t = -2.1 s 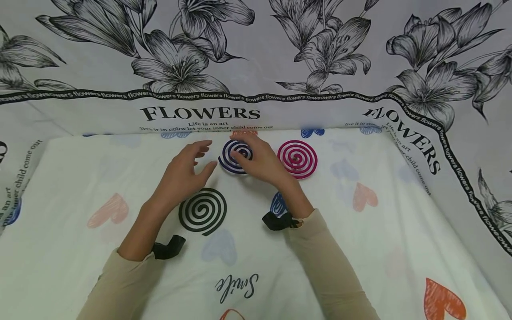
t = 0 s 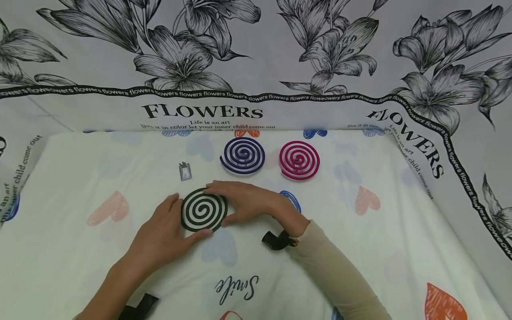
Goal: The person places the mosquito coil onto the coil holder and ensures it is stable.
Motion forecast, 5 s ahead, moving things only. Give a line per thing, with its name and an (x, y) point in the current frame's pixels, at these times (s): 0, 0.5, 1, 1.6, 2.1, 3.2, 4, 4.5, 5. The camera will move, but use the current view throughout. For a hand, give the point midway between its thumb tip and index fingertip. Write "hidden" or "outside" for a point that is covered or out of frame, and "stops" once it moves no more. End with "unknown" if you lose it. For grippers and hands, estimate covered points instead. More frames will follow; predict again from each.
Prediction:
dark green spiral mosquito coil: (204, 211) (205, 212) (207, 213) (206, 212) (206, 212) (201, 201) (193, 177) (187, 161) (185, 159)
left hand: (192, 217) (189, 217) (191, 219) (191, 219) (191, 218) (184, 208) (179, 183) (173, 165) (170, 163)
right hand: (207, 210) (208, 207) (209, 209) (209, 210) (208, 209) (200, 201) (195, 176) (187, 159) (184, 147)

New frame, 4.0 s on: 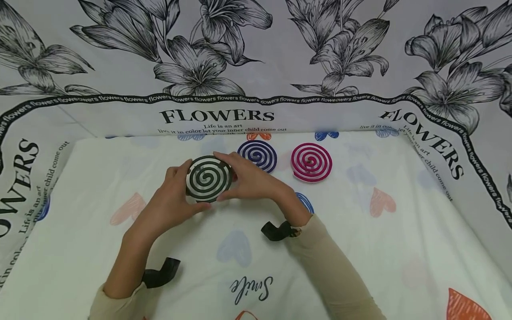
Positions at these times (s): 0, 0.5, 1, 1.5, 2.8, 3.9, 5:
dark green spiral mosquito coil: (208, 178) (202, 162) (200, 161) (197, 162) (196, 163) (198, 164) (198, 167)
left hand: (194, 184) (189, 166) (186, 165) (185, 160) (175, 157) (178, 157) (180, 158)
right hand: (209, 177) (202, 161) (199, 149) (197, 150) (192, 148) (193, 149) (194, 152)

